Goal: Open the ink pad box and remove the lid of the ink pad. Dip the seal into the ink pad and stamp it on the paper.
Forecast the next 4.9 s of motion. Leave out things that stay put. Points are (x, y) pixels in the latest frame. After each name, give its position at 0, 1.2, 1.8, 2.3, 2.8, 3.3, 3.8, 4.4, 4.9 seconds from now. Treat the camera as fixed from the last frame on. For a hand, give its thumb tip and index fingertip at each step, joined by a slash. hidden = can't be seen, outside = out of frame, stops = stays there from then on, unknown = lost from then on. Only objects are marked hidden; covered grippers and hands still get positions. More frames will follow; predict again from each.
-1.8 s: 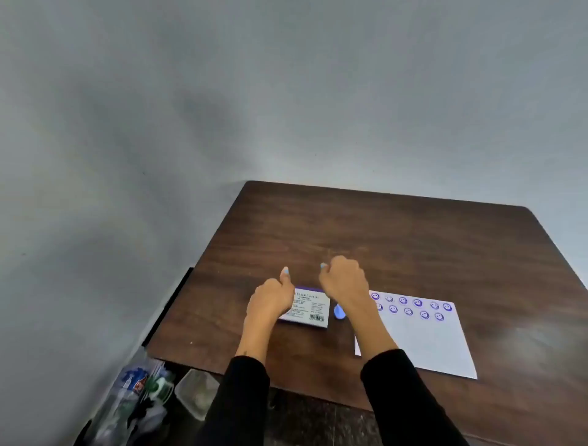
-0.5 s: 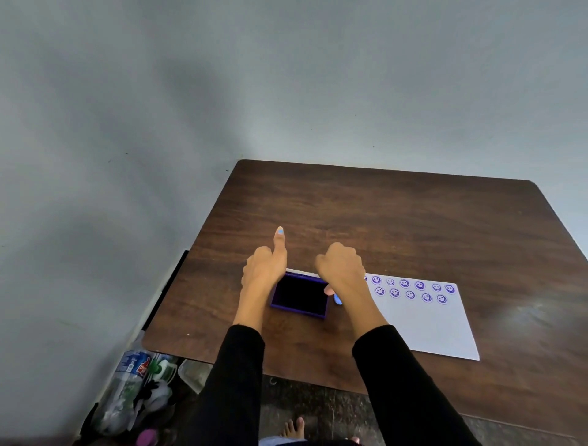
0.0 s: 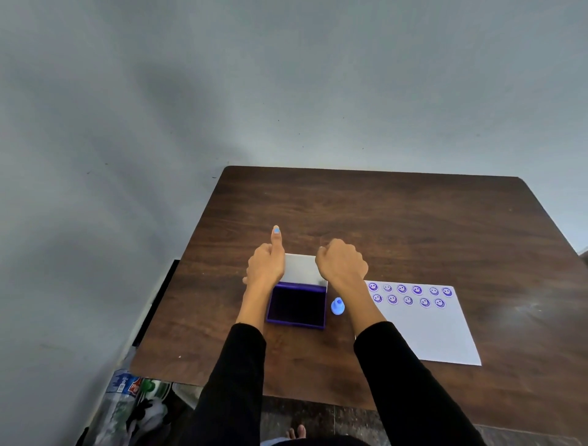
purple ink pad box with white hinged lid: (299, 296) (305, 309) stops
small blue seal stamp: (338, 304) (337, 305) (336, 293) (338, 295) (336, 294) (338, 292) (350, 284) (357, 262) (346, 268)
round blue stamp cap: hidden hidden hidden hidden hidden (337, 304) (345, 305) (348, 320) (348, 320)
left hand: (274, 229)/(280, 256) (307, 287)/(305, 281) (339, 300)/(326, 285) (341, 299)/(329, 286) (339, 299)/(328, 287) (341, 302)/(329, 290) (345, 306)/(336, 293) (347, 317)/(307, 278) (335, 321)/(267, 294)
right hand: (326, 246)/(330, 253) (340, 309)/(333, 297) (339, 282)/(340, 289) (339, 284)/(343, 289) (335, 284)/(339, 280) (339, 293)/(340, 286) (353, 288)/(349, 272) (360, 264)/(352, 260) (348, 260)/(341, 260)

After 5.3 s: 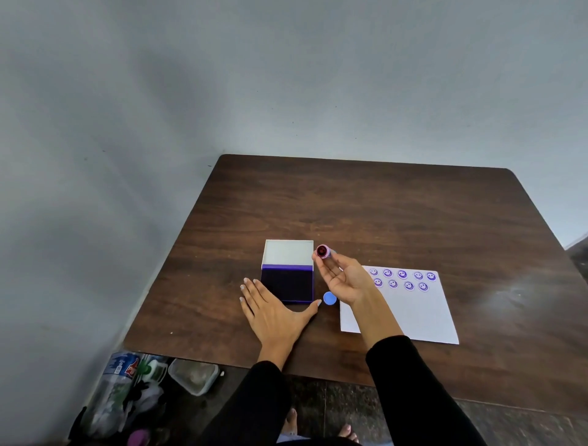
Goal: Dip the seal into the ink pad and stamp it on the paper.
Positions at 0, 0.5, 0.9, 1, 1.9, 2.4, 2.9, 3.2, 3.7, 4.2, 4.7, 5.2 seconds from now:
small blue seal stamp: (323, 251) (306, 267) (288, 282) (288, 283) (289, 283) (290, 283) (365, 267) (380, 277) (381, 287) (388, 286) (366, 288) (362, 290)
left hand: (319, 299)/(252, 281) (318, 301)/(256, 283) (305, 301)/(256, 281) (303, 301)/(255, 281) (301, 300)/(255, 280) (294, 298)/(256, 281) (331, 315)/(315, 276) (330, 315)/(324, 290) (335, 304)/(338, 287) (341, 305)/(340, 285) stops
right hand: (325, 254)/(318, 251) (309, 263)/(312, 260) (289, 280)/(290, 271) (288, 282)/(289, 271) (284, 282)/(291, 274) (286, 284)/(291, 272) (365, 262)/(371, 263) (384, 273)/(387, 276) (388, 285)/(386, 287) (396, 284)/(389, 285) (364, 288)/(369, 283) (360, 292)/(366, 284)

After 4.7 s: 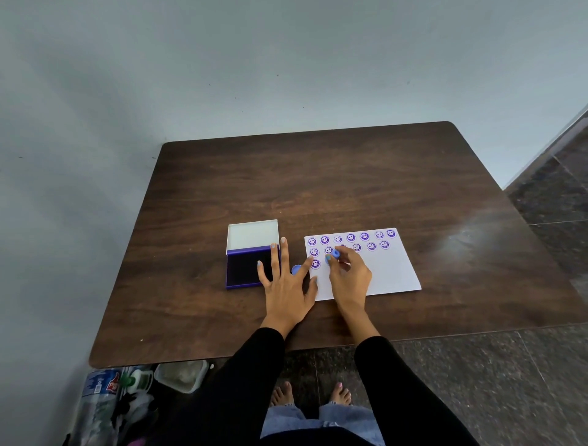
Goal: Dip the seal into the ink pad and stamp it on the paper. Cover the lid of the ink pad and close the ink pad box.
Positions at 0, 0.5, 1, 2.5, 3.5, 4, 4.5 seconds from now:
small blue seal stamp: (334, 256) (330, 258) (330, 259) (379, 235) (287, 224) stops
round blue stamp cap: (296, 269) (296, 269) (296, 269) (296, 269) (275, 233) (276, 226) (283, 226)
left hand: (313, 276)/(308, 258) (313, 277)/(309, 259) (313, 278)/(309, 259) (300, 280)/(289, 274) (280, 240)/(271, 232) (281, 235)/(275, 223) (287, 234)/(277, 223)
right hand: (331, 256)/(335, 250) (328, 260)/(333, 252) (325, 261)/(333, 256) (369, 229)/(373, 234) (288, 223)/(287, 223) (286, 224)/(285, 220) (292, 223)/(287, 222)

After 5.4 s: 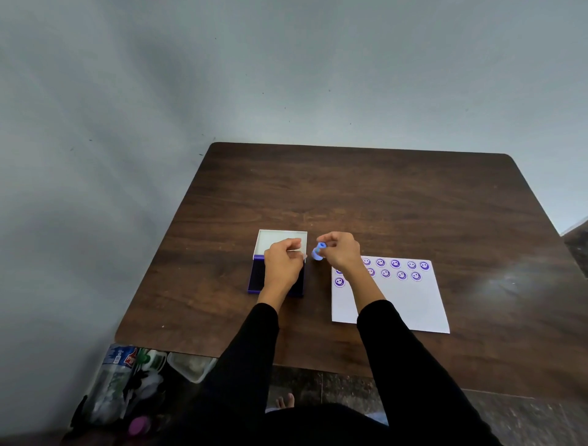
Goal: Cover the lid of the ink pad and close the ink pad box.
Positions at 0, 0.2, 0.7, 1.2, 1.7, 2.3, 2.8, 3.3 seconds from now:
purple ink pad box with white hinged lid: (263, 264) (263, 264) (263, 264) (274, 261) (269, 258) (267, 278) (269, 281) (273, 278)
left hand: (298, 255)/(296, 241) (285, 248)/(287, 237) (256, 222)/(262, 235) (255, 212)/(256, 233) (242, 202)/(246, 223) (237, 225)/(240, 254) (248, 251)/(250, 280) (250, 252)/(249, 277)
right hand: (321, 250)/(319, 243) (325, 254)/(320, 247) (312, 231)/(312, 223) (292, 237)/(303, 228) (303, 215)/(303, 219) (297, 266)/(299, 264) (296, 288)/(299, 285) (294, 291)/(301, 288)

